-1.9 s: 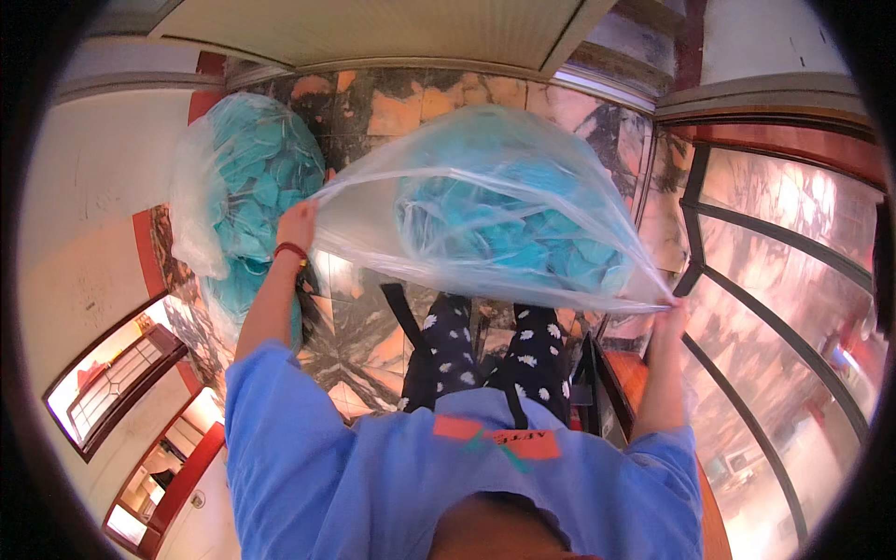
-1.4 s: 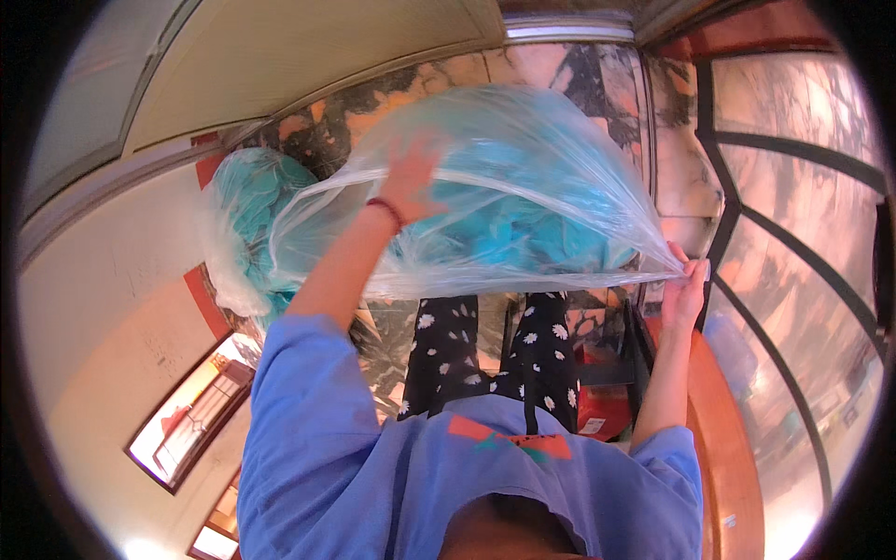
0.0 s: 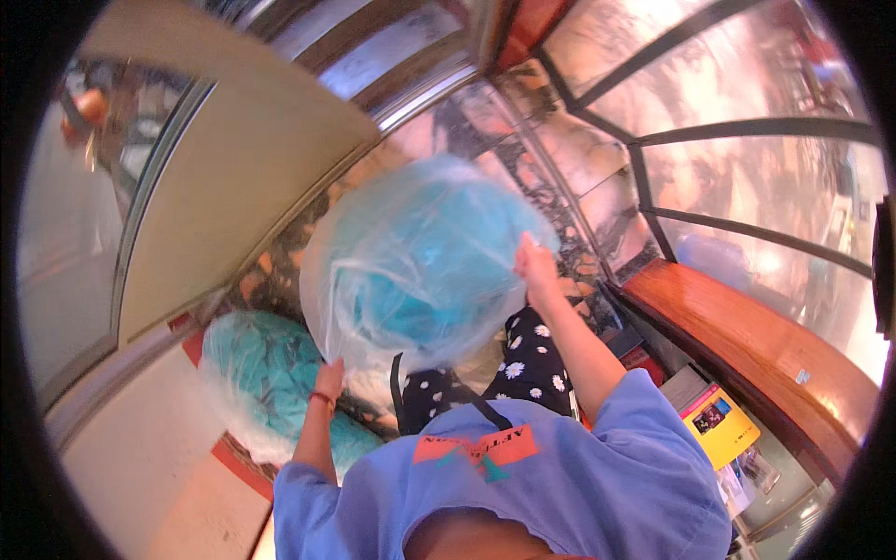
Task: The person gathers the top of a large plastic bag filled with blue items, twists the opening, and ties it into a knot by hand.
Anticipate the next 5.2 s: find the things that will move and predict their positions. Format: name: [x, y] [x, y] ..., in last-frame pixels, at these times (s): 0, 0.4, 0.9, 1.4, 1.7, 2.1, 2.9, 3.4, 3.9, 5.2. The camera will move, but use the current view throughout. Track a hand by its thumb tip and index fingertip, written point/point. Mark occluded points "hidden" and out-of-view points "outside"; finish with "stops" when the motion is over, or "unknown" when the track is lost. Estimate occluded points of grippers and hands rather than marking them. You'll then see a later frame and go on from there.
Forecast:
large clear plastic bag of blue items: [427, 263] [539, 221] [757, 115] [835, 141] [843, 154] [832, 139] [830, 101] [807, 85] [811, 94] [795, 86]
clear plastic door curtain: [714, 161] [714, 161] [793, 122] [845, 333] [847, 331] hidden hidden [817, 99] stops
left hand: [347, 361]/[345, 366] [414, 328]/[411, 351] [674, 131]/[664, 152] [808, 117]/[799, 114] [819, 108]/[813, 111] [812, 101]/[808, 104] [810, 61]/[809, 64] [785, 31]/[779, 29] [825, 135]/[822, 128] [797, 112]/[793, 104]
right hand: [528, 235]/[527, 260] [630, 205]/[631, 231] [830, 146]/[827, 165] [870, 207]/[866, 215] [868, 227]/[865, 228] [860, 205]/[857, 205] [850, 154]/[849, 156] [826, 152]/[827, 151] [830, 129]/[831, 133] [815, 112]/[811, 107]

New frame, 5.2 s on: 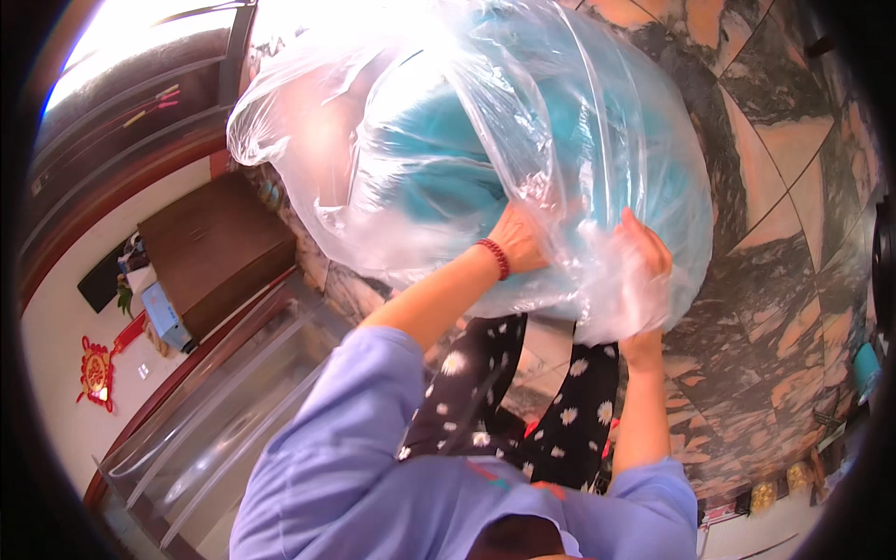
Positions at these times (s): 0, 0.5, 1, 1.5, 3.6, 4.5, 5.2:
large clear plastic bag of blue items: [497, 161] [494, 168] [502, 161] [495, 291] [431, 228] [515, 186] [526, 173]
left hand: [568, 248]/[574, 201] [569, 185]/[564, 157] [597, 153]/[596, 130] [510, 253]/[502, 198] [298, 223]/[263, 166] [522, 148]/[524, 121] [557, 159]/[555, 145]
right hand: [619, 277]/[621, 232] [545, 245]/[540, 200] [601, 230]/[592, 212] [653, 355]/[642, 334] [684, 240]/[660, 259] [539, 201]/[532, 186] [530, 206]/[525, 202]

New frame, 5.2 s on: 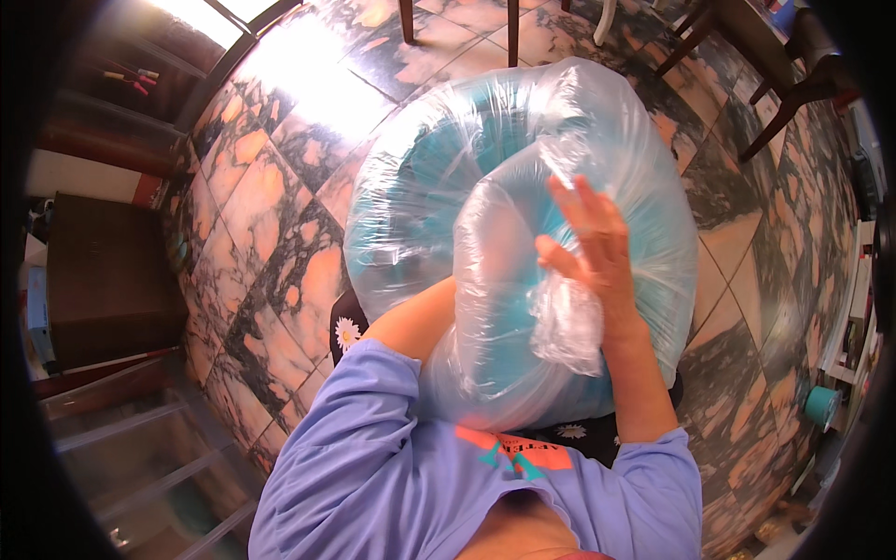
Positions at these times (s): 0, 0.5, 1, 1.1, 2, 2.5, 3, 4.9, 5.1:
large clear plastic bag of blue items: [521, 241] [522, 250] [536, 249] [536, 246] [533, 243] [546, 260] [567, 256] [575, 277] [573, 283]
left hand: [539, 243]/[536, 229] [524, 216]/[520, 214] [577, 178]/[574, 162] [604, 207]/[602, 189] [567, 240]/[550, 232] [548, 170]/[551, 166] [590, 288]/[593, 282] [579, 198]/[574, 195] [560, 288]/[566, 285]
right hand: [550, 258]/[553, 247] [536, 255]/[530, 251] [504, 258]/[507, 255] [503, 260]/[506, 255] [540, 241]/[543, 281] [559, 217]/[541, 248] [597, 203]/[563, 192] [608, 209]/[567, 202] [603, 215]/[558, 220]

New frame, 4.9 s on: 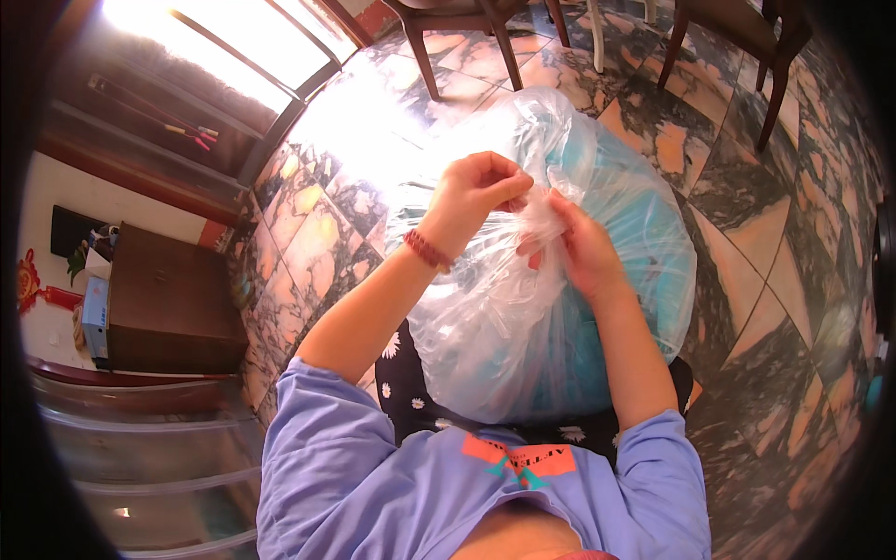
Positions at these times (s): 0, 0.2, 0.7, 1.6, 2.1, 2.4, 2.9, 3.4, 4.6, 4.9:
large clear plastic bag of blue items: [539, 255] [528, 253] [518, 256] [513, 251] [516, 253] [517, 246] [512, 247] [514, 252] [516, 250] [508, 250]
left hand: [523, 184]/[522, 183] [517, 258]/[518, 253] [500, 207]/[525, 186] [524, 204]/[524, 222] [528, 169]/[520, 173] [513, 172]/[503, 178] [511, 134]/[517, 147] [489, 146]/[492, 157] [488, 177]/[498, 181] [472, 180]/[480, 189]
right hand: [558, 192]/[526, 195] [544, 193]/[511, 206] [530, 229]/[520, 234] [534, 255]/[516, 238] [516, 219]/[522, 217] [531, 271]/[536, 271] [532, 203]/[527, 238] [541, 229]/[540, 254] [505, 225]/[511, 214] [505, 212]/[499, 210]

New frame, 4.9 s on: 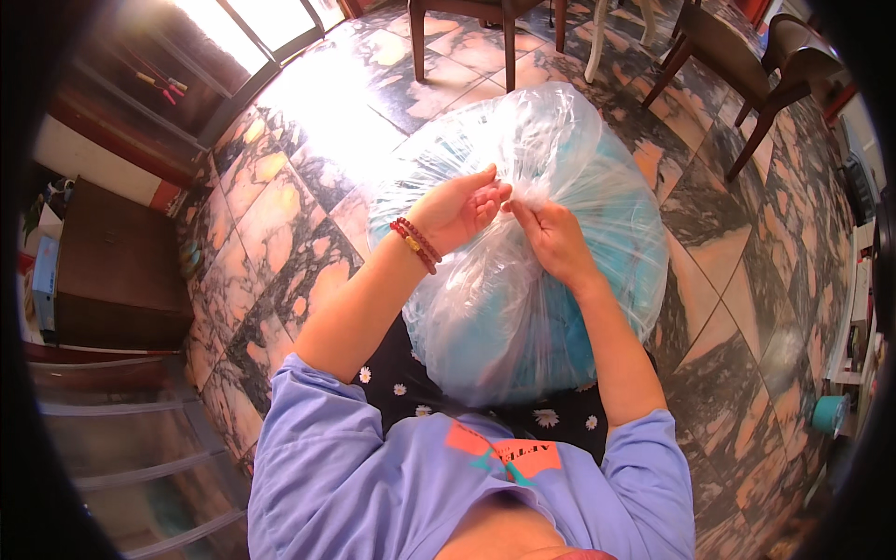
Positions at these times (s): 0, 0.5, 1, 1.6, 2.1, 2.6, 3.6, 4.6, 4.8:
large clear plastic bag of blue items: [521, 241] [519, 243] [518, 240] [521, 241] [529, 240] [506, 220] [488, 246] hidden hidden
left hand: [496, 166]/[502, 176] [498, 218]/[503, 233] [530, 191]/[544, 186] [519, 204]/[535, 202] [526, 186]/[528, 180] [429, 271]/[426, 228] [430, 514]/[413, 494] [180, 539]/[190, 545] [145, 520]/[154, 523]
right hand: [522, 203]/[513, 200] [527, 215]/[528, 213] [527, 224]/[532, 218] [548, 214]/[548, 208] [540, 216]/[552, 226] [543, 260]/[549, 224] [578, 256]/[561, 236] [146, 268]/[150, 261] [96, 346]/[96, 345]

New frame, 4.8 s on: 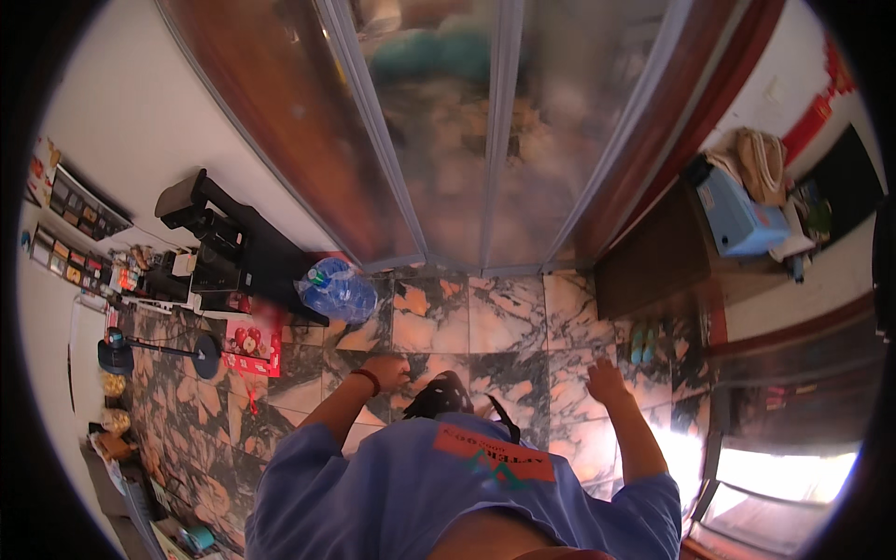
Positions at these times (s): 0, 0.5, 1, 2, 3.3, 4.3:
clear plastic door curtain: [469, 140] [481, 95] [545, 143] hidden hidden hidden
empty clear plastic bag: hidden hidden [472, 27] [472, 27] [472, 27] outside
left hand: [408, 376]/[404, 374] [484, 150]/[488, 145] [385, 73]/[384, 66] [428, 74]/[424, 79] [447, 21]/[449, 24] outside
right hand: [585, 384]/[592, 372] [483, 124]/[489, 120] [592, 82]/[594, 83] [573, 105]/[575, 110] [469, 24]/[468, 25] outside

